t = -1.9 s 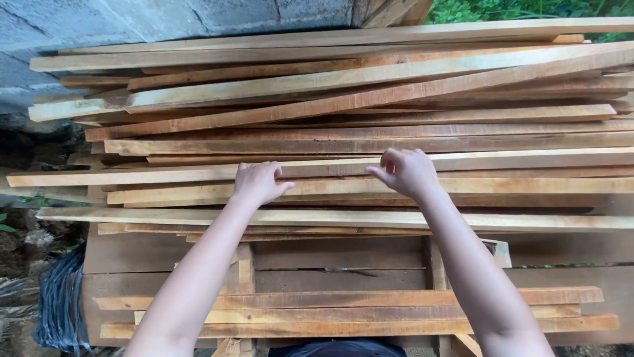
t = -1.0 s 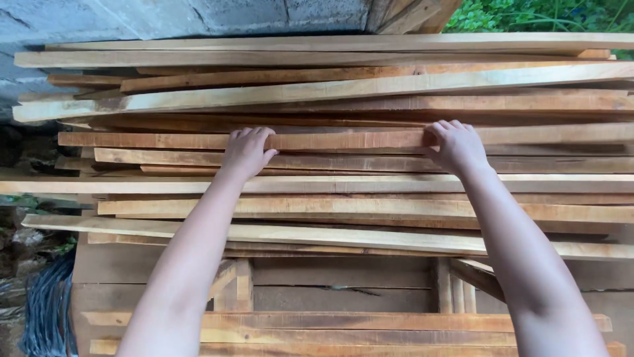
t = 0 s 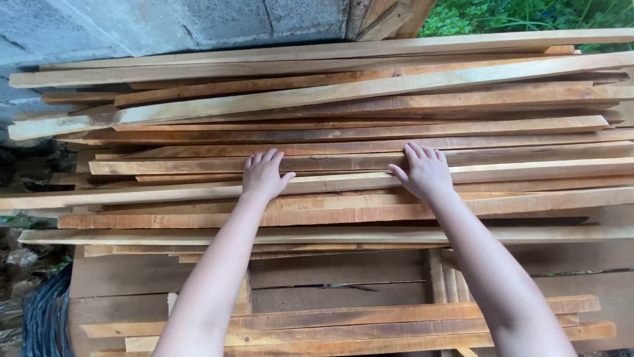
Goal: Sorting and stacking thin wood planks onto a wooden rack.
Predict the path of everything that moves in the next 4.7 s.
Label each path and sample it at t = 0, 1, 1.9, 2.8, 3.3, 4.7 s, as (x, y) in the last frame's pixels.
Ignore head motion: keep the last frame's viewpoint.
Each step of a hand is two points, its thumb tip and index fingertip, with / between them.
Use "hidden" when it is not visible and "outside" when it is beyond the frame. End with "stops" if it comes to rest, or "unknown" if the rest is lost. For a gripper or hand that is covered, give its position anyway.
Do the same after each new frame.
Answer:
tan and brown wood plank: (357, 162) (353, 342) (349, 297) (349, 324) (355, 316) outside
left hand: (291, 176)/(281, 154) (270, 336)/(261, 301) (290, 286)/(288, 268) (324, 328)/(319, 298) (327, 354)/(332, 322) (329, 349)/(321, 322)
right hand: (392, 168)/(406, 145) (435, 298)/(451, 269) (377, 294)/(386, 273) (362, 310)/(370, 293) (344, 317)/(353, 290) (339, 351)/(351, 324)

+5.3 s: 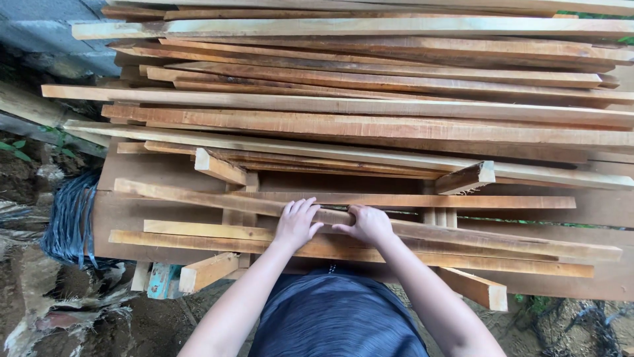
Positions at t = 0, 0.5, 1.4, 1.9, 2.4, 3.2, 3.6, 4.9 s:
tan and brown wood plank: (359, 221) (346, 218) (349, 230) (349, 227) (348, 224) (349, 224) (357, 217) (337, 249)
short yellowish wood plank: (351, 243) (351, 243) (351, 243) (351, 243) (351, 243) (351, 243) (348, 238) (349, 213)
golden orange wood plank: (351, 255) (351, 255) (351, 255) (351, 255) (351, 255) (351, 255) (348, 251) (350, 226)
left hand: (321, 226)/(318, 206) (318, 224)/(317, 209) (319, 238)/(312, 219) (315, 232)/(308, 214) (309, 230)/(304, 215) (316, 239)/(307, 212) (325, 260)/(325, 228) (320, 258)/(316, 240)
right hand: (337, 229)/(351, 219) (336, 226)/(349, 216) (335, 232)/(348, 227) (342, 232)/(360, 228) (345, 231)/(351, 216) (348, 232)/(362, 220) (351, 225)/(364, 214) (353, 261)/(360, 248)

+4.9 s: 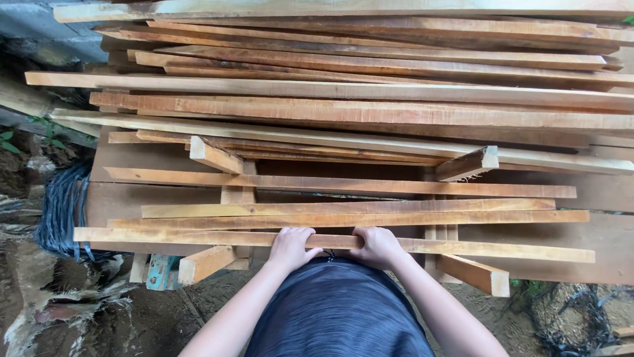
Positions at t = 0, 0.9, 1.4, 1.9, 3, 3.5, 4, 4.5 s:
left hand: (317, 250)/(313, 233) (309, 255)/(303, 237) (301, 222)/(295, 202) (304, 242)/(295, 222) (307, 247)/(296, 220) stops
right hand: (350, 253)/(357, 240) (344, 255)/(349, 239) (359, 218)/(367, 204) (357, 234)/(367, 223) (341, 237)/(357, 227) (337, 239)/(359, 232) (341, 228)/(353, 216) (334, 235)/(352, 230)

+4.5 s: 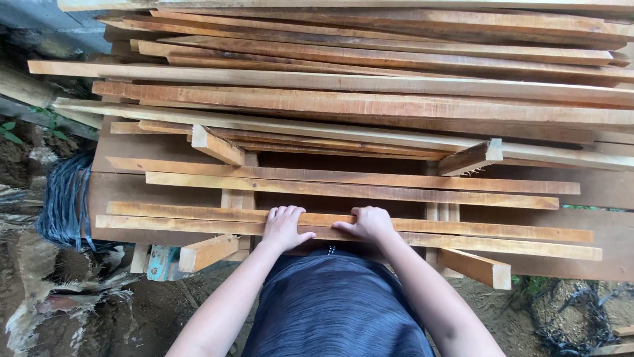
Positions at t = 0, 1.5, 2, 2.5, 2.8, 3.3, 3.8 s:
orange plank with pointed end: (342, 178) (342, 178) (342, 178) (336, 197) stops
short yellowish wood plank: (351, 191) (344, 210) stops
left hand: (312, 236)/(303, 211) (320, 252)/(307, 213) (317, 255)/(307, 214) (317, 255)/(308, 214) (317, 253)/(308, 213) (317, 254)/(310, 214) (311, 245)/(310, 207)
right hand: (337, 226)/(355, 221) (340, 212)/(358, 211) (338, 191)/(346, 170) (339, 206)/(347, 193) (333, 204)/(350, 196) (324, 208)/(345, 198) (323, 209)/(346, 198)

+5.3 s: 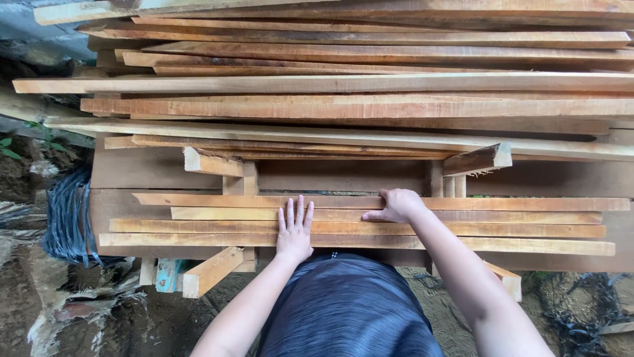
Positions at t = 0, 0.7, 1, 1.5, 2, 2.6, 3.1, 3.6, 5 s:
tan and brown wood plank: (352, 241) (347, 240) (345, 241) (350, 249) (345, 247) (331, 248) (338, 242) (335, 239) (328, 239)
orange plank with pointed end: (376, 202) (358, 201) (354, 201) (356, 208) (351, 205) (337, 206) (343, 202) (341, 201) (339, 200)
short yellowish wood plank: (381, 215) (381, 215) (381, 215) (381, 215) (379, 218) (365, 220) (368, 214) stops
golden orange wood plank: (357, 228) (357, 228) (357, 228) (357, 228) (347, 231) (333, 232) (337, 226) stops
left hand: (305, 247)/(310, 203) (299, 246)/(305, 203) (298, 245)/(305, 202) (313, 255)/(309, 205) (327, 254)/(336, 203) (313, 252)/(318, 206) (314, 237)/(322, 214) (308, 234)/(322, 217) (305, 233)/(318, 215)
right hand: (362, 218)/(381, 202) (342, 213)/(365, 202) (339, 214)/(361, 201) (348, 235)/(359, 191) (381, 255)/(375, 202) (350, 236)/(361, 196) (336, 217)/(357, 201) stops

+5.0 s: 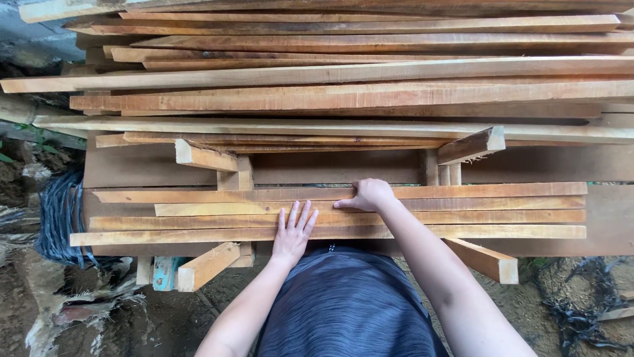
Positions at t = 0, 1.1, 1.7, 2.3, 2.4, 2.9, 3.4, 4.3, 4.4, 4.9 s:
long pale wood plank: (325, 73) (325, 73) (325, 73) (325, 73) (325, 73) (334, 88) (338, 93) (333, 226) (333, 231) (342, 241)
left hand: (304, 229)/(317, 210) (331, 243)/(323, 187) (328, 201)/(320, 185) (288, 98)/(276, 79) (287, 104)/(278, 87) (288, 109)/(272, 97) (278, 112)/(274, 91) (308, 233)/(303, 213) (305, 238)/(300, 220) (307, 248)/(301, 232)
right hand: (334, 207)/(354, 194) (333, 212)/(355, 196) (344, 185)/(350, 179) (376, 90)/(389, 71) (377, 91)/(388, 73) (375, 102)/(393, 89) (396, 115)/(403, 91) (356, 237)/(360, 218) (354, 242)/(357, 224) (354, 248)/(355, 230)

